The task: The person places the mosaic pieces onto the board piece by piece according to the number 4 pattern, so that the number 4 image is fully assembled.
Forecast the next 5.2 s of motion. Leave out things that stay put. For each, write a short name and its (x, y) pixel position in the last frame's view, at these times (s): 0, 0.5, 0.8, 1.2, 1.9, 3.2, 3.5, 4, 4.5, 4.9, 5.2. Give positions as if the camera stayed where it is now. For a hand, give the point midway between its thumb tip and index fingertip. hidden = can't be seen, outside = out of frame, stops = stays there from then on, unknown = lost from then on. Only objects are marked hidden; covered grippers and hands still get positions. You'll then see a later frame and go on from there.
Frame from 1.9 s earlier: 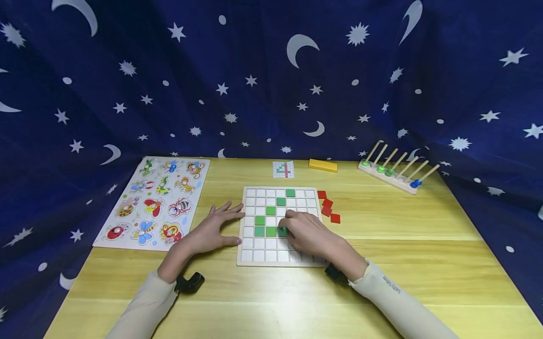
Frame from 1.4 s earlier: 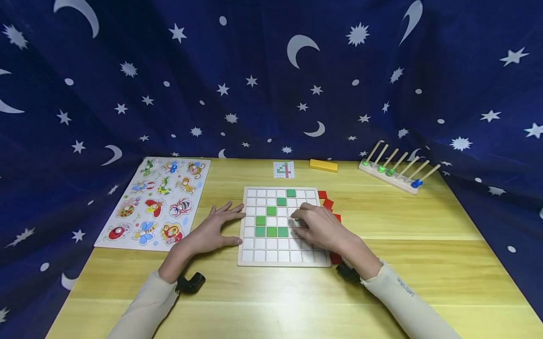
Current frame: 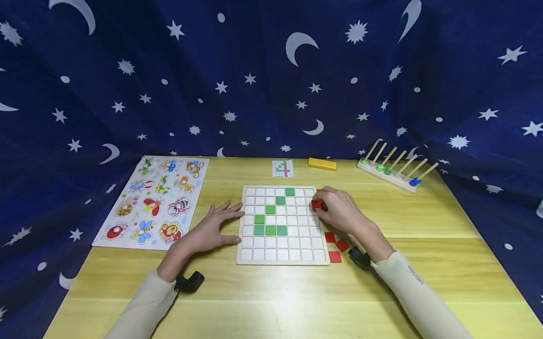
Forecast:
red square mosaic tile: (316, 204) (293, 200) stops
red square mosaic tile: (320, 191) hidden hidden hidden (321, 189) (290, 208) stops
right hand: (322, 207) (299, 203) (296, 202) (310, 198) (327, 192) (294, 211) (295, 210) (329, 200) (336, 200) stops

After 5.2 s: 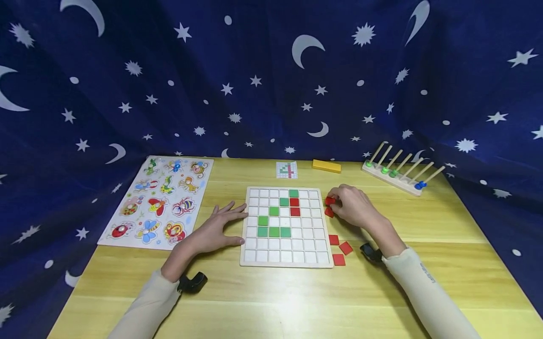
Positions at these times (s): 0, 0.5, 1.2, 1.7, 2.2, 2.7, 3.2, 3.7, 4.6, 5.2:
red square mosaic tile: (330, 201) (311, 212) (296, 221) stops
red square mosaic tile: (329, 212) (329, 212) (329, 212) (329, 212) (328, 211) (332, 209) (319, 218) (304, 228) (295, 232) (296, 231)
right hand: (338, 204) (319, 214) (302, 222) (304, 222) (331, 215) (340, 212) (326, 220) (311, 230) (301, 234) (331, 234)

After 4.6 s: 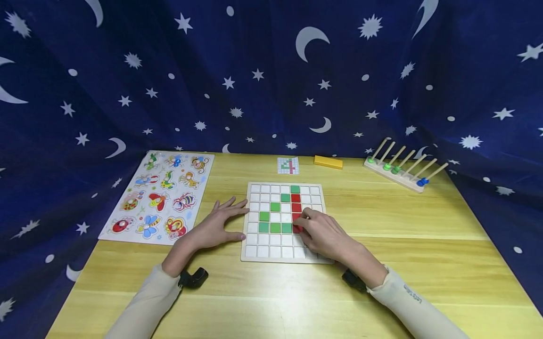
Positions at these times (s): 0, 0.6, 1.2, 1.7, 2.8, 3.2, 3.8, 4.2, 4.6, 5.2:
red square mosaic tile: hidden hidden (335, 234) (331, 229) (298, 239) stops
red square mosaic tile: (348, 243) (348, 243) (348, 243) (348, 243) (348, 243) (348, 243) (347, 243) (347, 244) (346, 243) (326, 240)
right hand: (302, 231) (333, 231) (341, 238) (337, 233) (304, 243) (313, 240) (345, 241) (354, 247) (353, 248) (332, 244)

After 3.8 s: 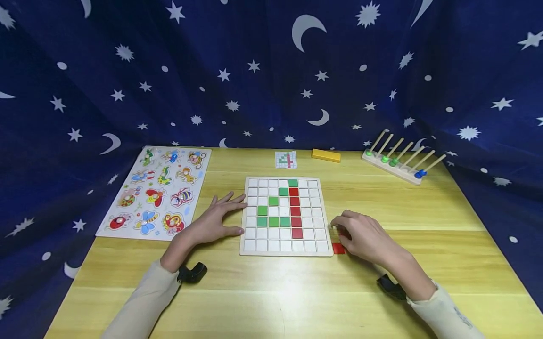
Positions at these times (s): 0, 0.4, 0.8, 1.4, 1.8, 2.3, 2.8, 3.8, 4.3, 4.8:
red square mosaic tile: (346, 236) (345, 237) (345, 236) (325, 234) (306, 241) (297, 245) stops
red square mosaic tile: (339, 249) (339, 249) (339, 249) hidden hidden hidden hidden (337, 242) (316, 227) hidden
right hand: (343, 234) (352, 240) (351, 241) (331, 238) (312, 245) (302, 250) (317, 246) (345, 247) (324, 232) unknown

